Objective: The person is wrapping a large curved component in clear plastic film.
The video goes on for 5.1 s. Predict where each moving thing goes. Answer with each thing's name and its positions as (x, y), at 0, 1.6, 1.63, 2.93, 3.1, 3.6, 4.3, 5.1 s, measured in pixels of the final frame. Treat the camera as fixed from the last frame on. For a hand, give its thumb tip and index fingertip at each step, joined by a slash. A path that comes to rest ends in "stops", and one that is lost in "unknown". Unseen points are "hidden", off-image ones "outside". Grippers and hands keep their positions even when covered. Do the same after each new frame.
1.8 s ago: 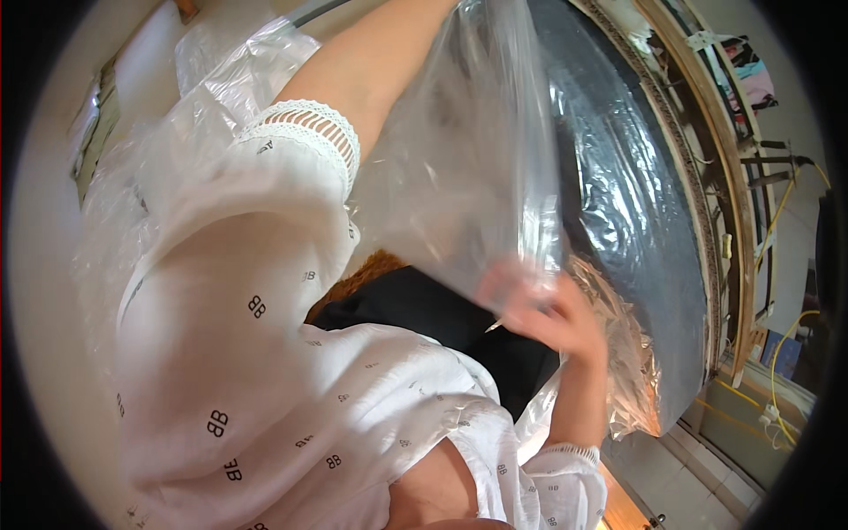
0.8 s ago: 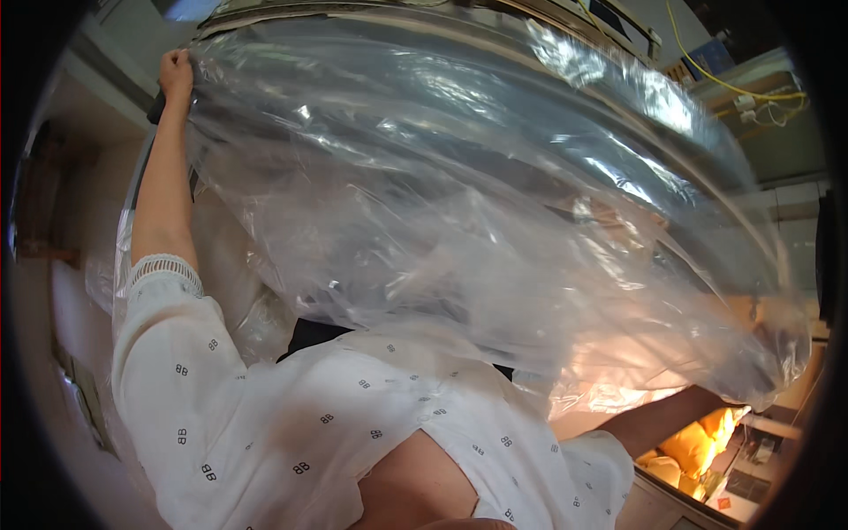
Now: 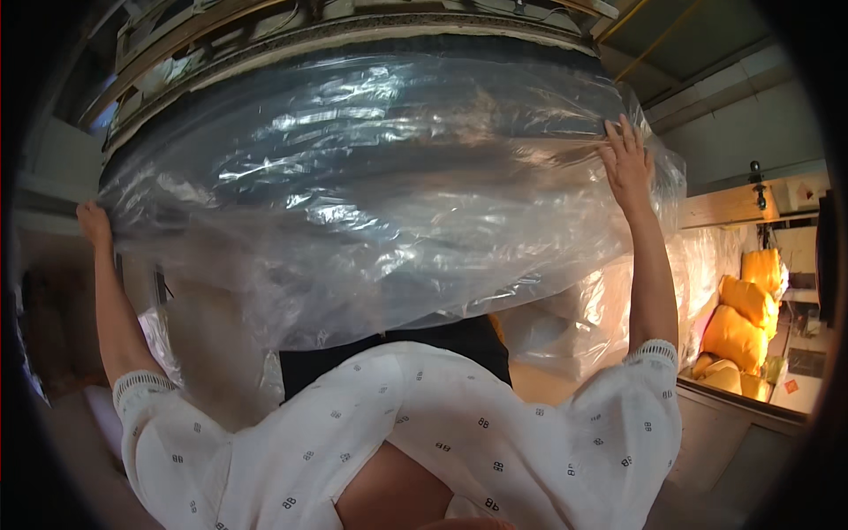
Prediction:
clear plastic film sheet: (391, 199) (340, 175) (327, 180) (347, 157) (355, 149) (395, 164) (444, 238) (442, 197)
left hand: (90, 199)/(86, 203) (53, 218)/(58, 209) (68, 197)/(72, 192) (92, 161)/(96, 165) (112, 142)/(113, 150) (193, 48)/(191, 39) (189, 148)/(188, 146) (92, 268)/(99, 267)
right hand: (602, 144)/(609, 123) (629, 20)/(619, 18) (627, 32)/(620, 31) (606, 37)/(604, 47) (600, 40)/(601, 57) (586, 85)/(594, 98) (629, 311)/(632, 303) (590, 85)/(601, 87)

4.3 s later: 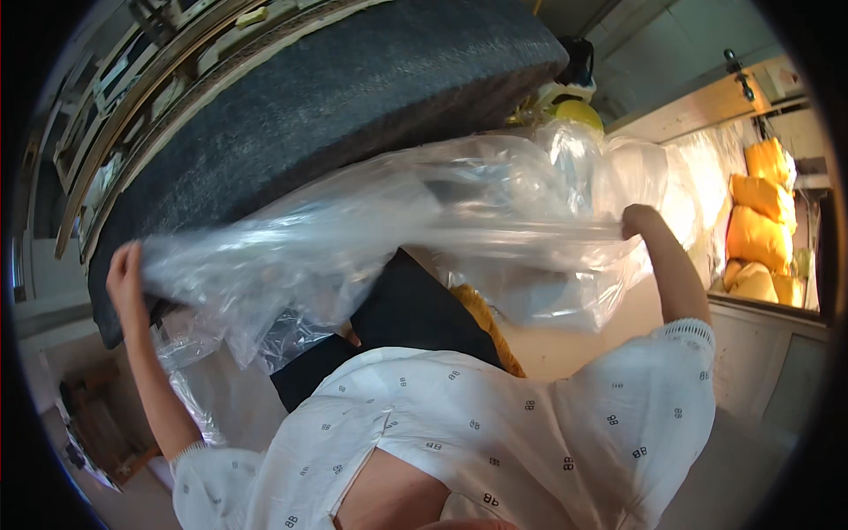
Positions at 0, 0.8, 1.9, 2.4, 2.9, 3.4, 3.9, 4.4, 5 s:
clear plastic film sheet: (378, 238) (368, 195) (217, 267) (238, 255) (186, 286) (285, 293) (293, 230) (288, 221) (304, 274)
left hand: (134, 249)/(134, 246) (111, 372)/(117, 369) (91, 259)/(93, 260) (95, 249)/(98, 253) (92, 257)/(95, 258) (94, 247)/(93, 245) (95, 310)/(97, 311) (95, 308)/(99, 311) (95, 304)/(93, 307)
right hand: (626, 238)/(628, 228) (485, 13)/(502, 9) (98, 243)/(109, 243) (104, 246)/(108, 252) (245, 229)/(192, 238) (777, 131)/(773, 116) (539, 100)/(549, 60) outside (515, 231)/(521, 237)

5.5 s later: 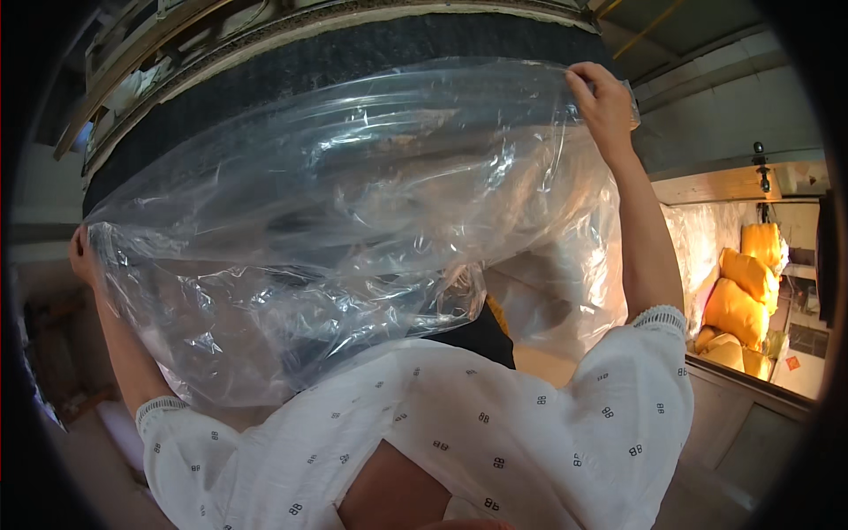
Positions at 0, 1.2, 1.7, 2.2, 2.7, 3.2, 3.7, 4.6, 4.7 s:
clear plastic film sheet: (364, 219) (334, 183) (330, 171) (335, 162) (320, 175) (414, 239) (382, 246) (346, 254) (334, 232)
left hand: (81, 231)/(80, 230) (81, 186)/(85, 187) (89, 159)/(87, 166) (77, 171)/(79, 177) (35, 233)/(35, 235) (375, 227)/(420, 185) (351, 193)/(361, 160) (335, 216)/(319, 183) (283, 216)/(262, 194)
right hand: (572, 76)/(574, 76) (567, 16)/(567, 18) (555, 7)/(570, 14) (582, 4)/(586, 15) (553, 32)/(554, 46) (607, 37)/(600, 43) (628, 29)/(612, 26) (638, 36)/(622, 39) (620, 29)/(606, 27)

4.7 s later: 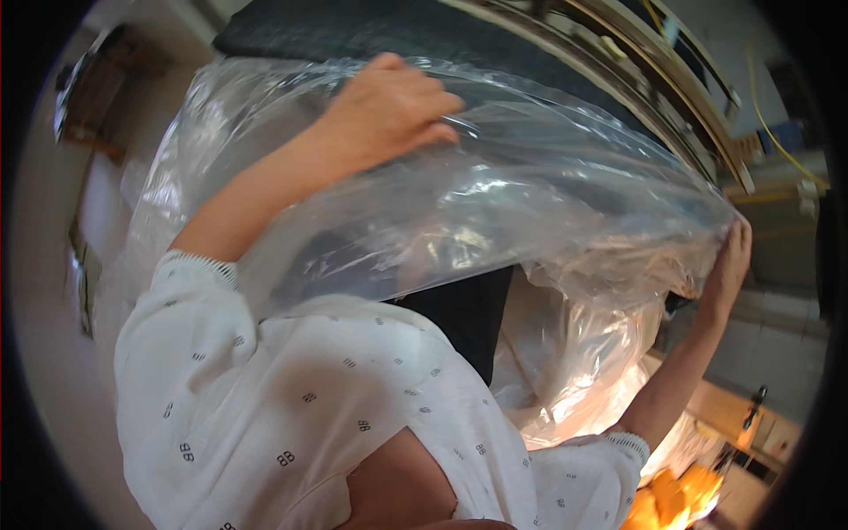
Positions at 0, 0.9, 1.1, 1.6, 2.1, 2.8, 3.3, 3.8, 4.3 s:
clear plastic film sheet: (457, 185) (433, 158) (416, 184) (438, 159) (481, 170) (485, 157) (483, 146) (471, 135) (467, 157)
left hand: (447, 138)/(451, 110) (515, 205)/(547, 190) (388, 98)/(400, 76) outside outside outside outside outside outside
right hand: (736, 221)/(728, 213) (736, 204)/(728, 194) (736, 210)/(727, 203) (743, 203)/(737, 196) (700, 187)/(697, 186) (686, 159)/(683, 159) (683, 143)/(688, 153) (694, 155)/(702, 164) (611, 230)/(629, 194)

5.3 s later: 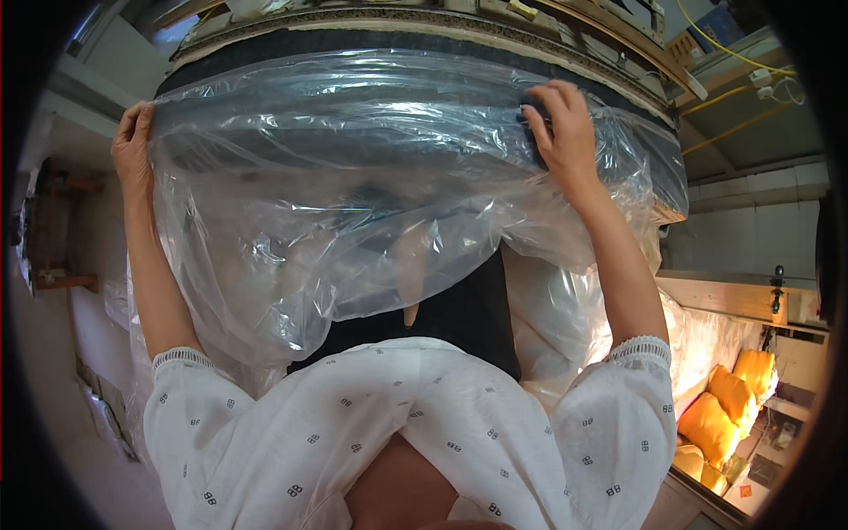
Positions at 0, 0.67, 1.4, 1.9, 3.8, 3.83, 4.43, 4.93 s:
clear plastic film sheet: (371, 185) (474, 181) (574, 214) (581, 219) (582, 220) (581, 214) (415, 220) (382, 218)
left hand: (147, 106)/(146, 101) (223, 63)/(225, 58) (656, 174)/(659, 174) (662, 186)/(664, 183) (671, 176)/(670, 170) (667, 166)/(665, 160) (177, 121)/(181, 113) (145, 161)/(145, 150)
right hand: (527, 114)/(531, 92) (601, 215)/(610, 209) (659, 189)/(653, 180) (640, 180)/(634, 178) (662, 236)/(660, 230) (668, 238)/(666, 230) (564, 210)/(571, 182) (618, 167)/(620, 162)

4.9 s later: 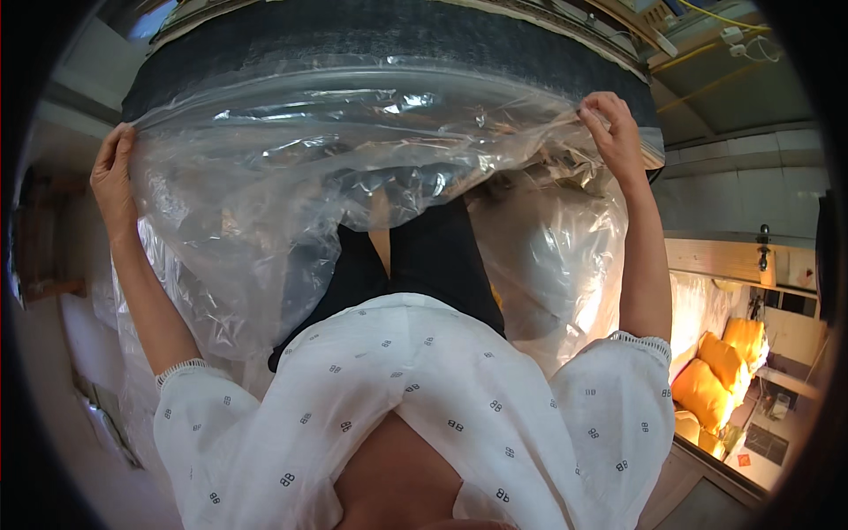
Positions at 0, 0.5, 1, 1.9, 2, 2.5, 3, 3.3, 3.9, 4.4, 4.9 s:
clear plastic film sheet: (358, 159) (315, 96) (355, 21) (369, 78) (374, 75) (397, 76) (391, 83) (328, 90) (238, 135) (217, 147) (211, 165)
left hand: (129, 132)/(129, 122) (89, 93)/(91, 87) unknown
right hand: (586, 111)/(588, 107) (622, 46)/(617, 46) (672, 46)/(675, 46) (577, 28)/(577, 30) (581, 27)/(583, 28) (655, 69)/(641, 58) (679, 93)/(672, 87) (526, 126)/(527, 102) (427, 18)/(440, 26) (205, 14)/(210, 11) (207, 44)/(208, 54)

